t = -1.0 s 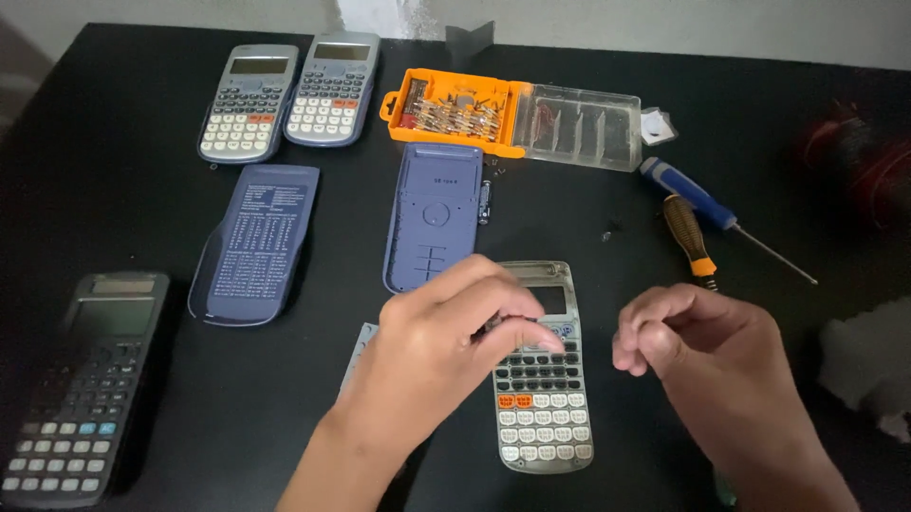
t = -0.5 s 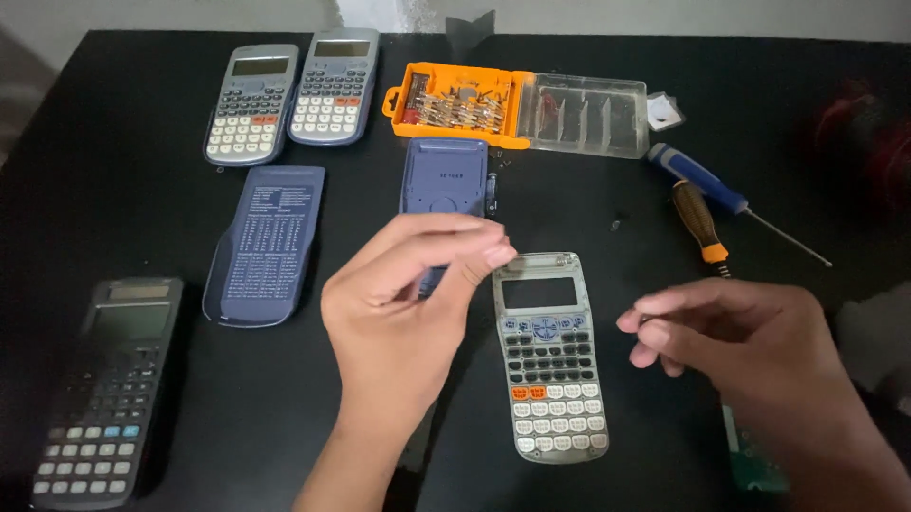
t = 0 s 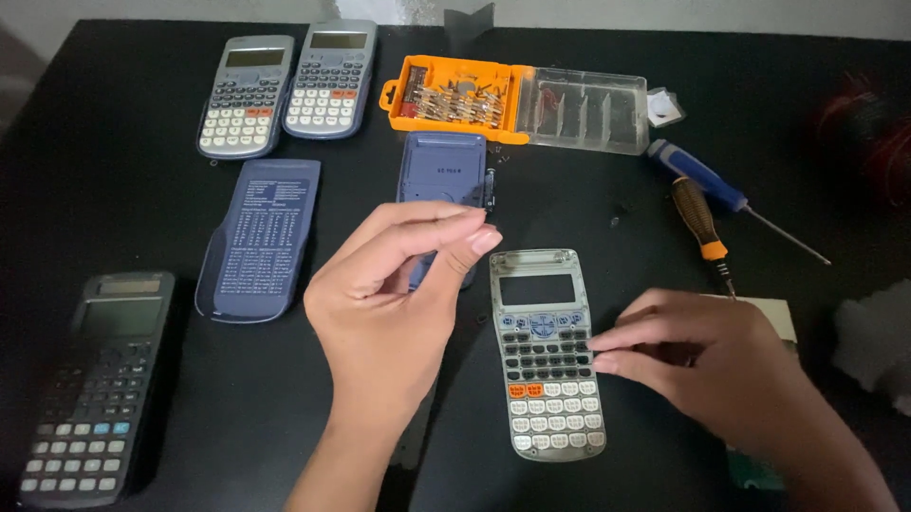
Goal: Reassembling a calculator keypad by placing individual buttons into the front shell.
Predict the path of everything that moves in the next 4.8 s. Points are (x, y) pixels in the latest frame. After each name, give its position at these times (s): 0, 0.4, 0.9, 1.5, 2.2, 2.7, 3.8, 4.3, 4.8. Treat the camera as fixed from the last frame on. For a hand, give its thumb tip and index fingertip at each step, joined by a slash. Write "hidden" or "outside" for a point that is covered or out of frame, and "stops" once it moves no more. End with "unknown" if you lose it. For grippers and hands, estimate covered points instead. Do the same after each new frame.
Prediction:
small black calculator button: hidden hidden hidden hidden hidden (599, 335) (592, 357) (592, 351) (587, 347)
left hand: (489, 237)/(480, 222) (494, 239)/(485, 221) (496, 242)/(487, 223) (531, 298)/(554, 283) (610, 341)/(616, 301) (609, 346)/(623, 309) (510, 225)/(495, 236) (523, 248)/(517, 253) (527, 263)/(523, 269)
right hand: (605, 368)/(584, 343) (584, 377)/(567, 348) (587, 365)/(582, 345) (598, 324)/(590, 309) (588, 349)/(592, 321) (601, 344)/(607, 317) (604, 365)/(588, 350) (595, 368)/(591, 342) (585, 362)/(586, 350)

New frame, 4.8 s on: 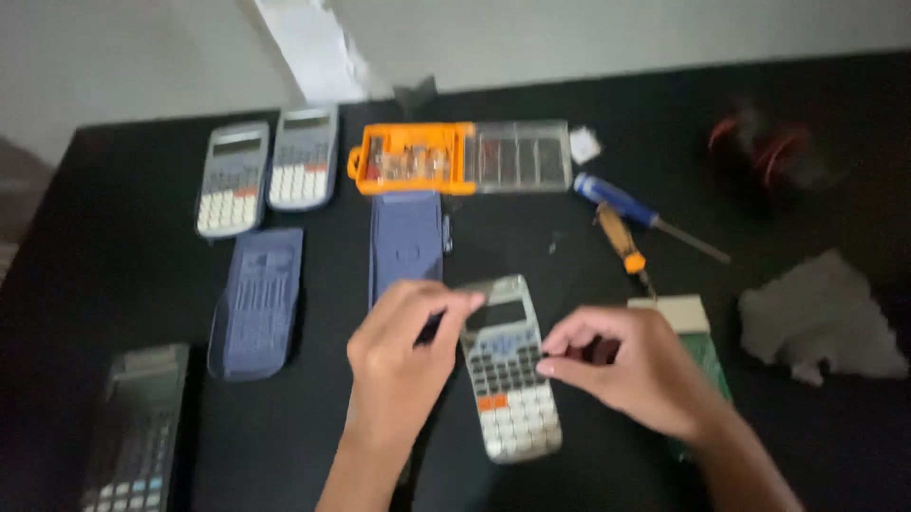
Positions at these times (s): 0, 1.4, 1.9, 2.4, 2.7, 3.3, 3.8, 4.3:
small black calculator button: hidden hidden (530, 321) (491, 336) (500, 360) (507, 359) (512, 363) hidden
left hand: (474, 299)/(472, 304) (528, 320)/(533, 291) (535, 327)/(535, 312) (482, 335)/(496, 332) (484, 358)/(508, 353) (498, 364)/(514, 352) (500, 370)/(514, 372) (506, 384)/(505, 378)
right hand: (542, 370)/(542, 360) (568, 296)/(553, 286) (541, 322)/(528, 312) (561, 307)/(555, 296) stops

